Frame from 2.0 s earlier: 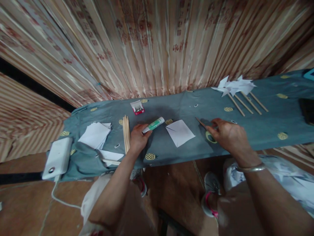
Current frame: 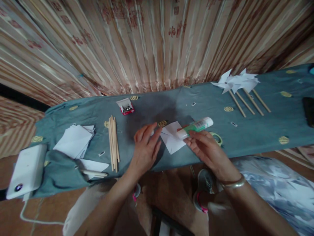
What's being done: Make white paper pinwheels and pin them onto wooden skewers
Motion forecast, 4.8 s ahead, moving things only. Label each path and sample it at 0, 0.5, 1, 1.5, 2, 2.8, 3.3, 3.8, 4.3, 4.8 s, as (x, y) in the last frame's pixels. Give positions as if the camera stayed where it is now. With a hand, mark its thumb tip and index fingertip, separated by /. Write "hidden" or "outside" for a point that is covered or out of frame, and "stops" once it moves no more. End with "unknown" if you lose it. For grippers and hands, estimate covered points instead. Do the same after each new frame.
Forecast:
green and white glue stick: (195, 128) (189, 124) (181, 125) (177, 127) (178, 128) (178, 128) (182, 127) (179, 128) (180, 126) (181, 127)
left hand: (159, 142)/(163, 130) (181, 161)/(178, 143) stops
right hand: (188, 132)/(188, 132) (179, 133)/(180, 130) (174, 135)/(178, 132) (171, 136)/(175, 133) (173, 138)/(176, 133) (172, 138)/(176, 135) (175, 137)/(178, 133) (172, 139)/(176, 135) (173, 137)/(177, 132) (174, 138)/(178, 133)

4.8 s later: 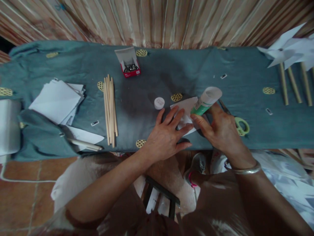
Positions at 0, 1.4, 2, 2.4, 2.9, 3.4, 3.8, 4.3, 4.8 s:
green and white glue stick: (206, 102) (245, 96) (238, 101) (222, 106) (210, 109) (187, 109) (159, 100) stops
white glue stick cap: (159, 103) (162, 105) (179, 112) (179, 112) (181, 115) (165, 118) (145, 108) (142, 108) (142, 108)
white pinwheel paper square: (186, 116) (186, 116) (186, 116) (186, 116) (186, 116) (186, 116) (186, 116) (188, 114) (187, 122)
left hand: (191, 145)/(193, 125) (164, 110)/(167, 98) (182, 121)/(176, 109) (184, 122)/(177, 110) (184, 124)/(177, 111) (178, 119)/(174, 110) (155, 114)/(156, 99) (183, 129)/(184, 127) (189, 139)/(188, 138)
right hand: (193, 116)/(196, 111) (233, 96)/(226, 101) (231, 101)/(225, 105) (214, 108)/(210, 107) (201, 112)/(199, 113) (187, 114)/(185, 111) (205, 128)/(198, 124) (209, 134)/(200, 127) (205, 139)/(200, 135)

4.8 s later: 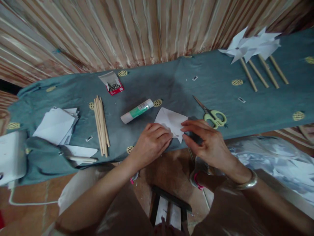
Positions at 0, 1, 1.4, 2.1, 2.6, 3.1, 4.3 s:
white pinwheel paper square: (172, 124) (163, 126) stops
left hand: (171, 138)/(172, 137) (168, 146)/(170, 137) (167, 145)/(171, 138) (168, 147)/(171, 142) (168, 146)/(172, 141) (169, 145)/(172, 141) (169, 143)/(171, 140)
right hand: (184, 136)/(179, 133) (173, 136)/(171, 137) (173, 135)/(172, 136) (173, 132)/(172, 136) (173, 132)/(171, 135) (172, 132)/(169, 134) (177, 132)/(168, 129)

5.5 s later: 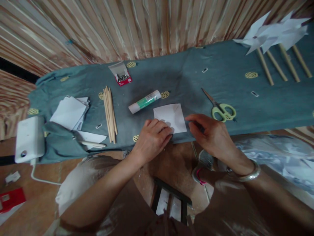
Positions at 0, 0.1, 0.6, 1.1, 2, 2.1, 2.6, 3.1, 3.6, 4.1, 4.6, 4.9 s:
white pinwheel paper square: (171, 119) (171, 119) (174, 124) (174, 124) (174, 123) (174, 123) (174, 123) (174, 123) (174, 121) (176, 124) (178, 124) (179, 123)
left hand: (172, 135)/(172, 132) (172, 134)/(170, 132) (170, 137)/(169, 138) (170, 140)/(169, 140) (173, 142)/(176, 138) (174, 142)/(176, 138) (174, 143)/(176, 139) (174, 142)/(175, 139) (173, 142)/(173, 140) (173, 141)/(175, 139) (171, 139)/(174, 135) (167, 131)/(170, 128)
right hand: (193, 124)/(185, 121) (192, 125)/(184, 122) (186, 134)/(182, 132) (182, 135)/(181, 137) (180, 129)/(180, 132) (180, 129)/(180, 132) (180, 129)/(179, 131) (180, 130)/(175, 128) (175, 133)/(168, 134) (190, 120)/(183, 112) (189, 118)/(187, 111) (192, 119)/(190, 111)

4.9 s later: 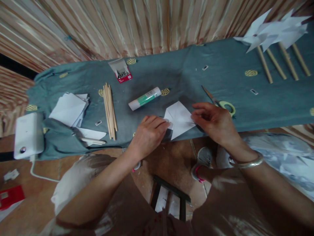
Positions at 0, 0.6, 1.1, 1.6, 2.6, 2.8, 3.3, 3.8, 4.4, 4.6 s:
left hand: (167, 128)/(170, 125) (179, 136)/(177, 135) (174, 132)/(174, 132) (173, 134)/(173, 133) (178, 140)/(179, 137) stops
right hand: (191, 116)/(190, 108) (193, 120)/(192, 113) (194, 127)/(188, 121) (189, 133)/(187, 130) (183, 125)/(181, 128) (182, 126)/(182, 127) (182, 126)/(182, 126) (182, 126)/(181, 126) (183, 131)/(174, 129) (183, 132)/(174, 128)

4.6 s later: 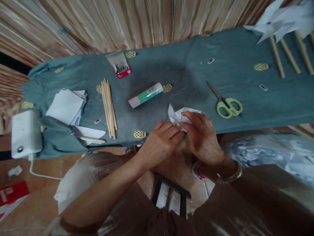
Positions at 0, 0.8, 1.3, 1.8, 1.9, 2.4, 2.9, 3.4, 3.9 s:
left hand: (181, 138)/(182, 135) (174, 130)/(178, 127) (184, 139)/(182, 131) (178, 133)/(179, 132) (178, 134)/(178, 133) (176, 136)/(176, 135) (177, 136)/(180, 131) (179, 138)/(184, 134) (178, 137)/(184, 133)
right hand: (186, 130)/(176, 126) (198, 118)/(189, 110) (198, 119)/(189, 113) (192, 135)/(187, 121) (194, 133)/(188, 125) (192, 132)/(190, 133) (184, 123)/(183, 125) (182, 122)/(182, 123) (186, 124)/(184, 126)

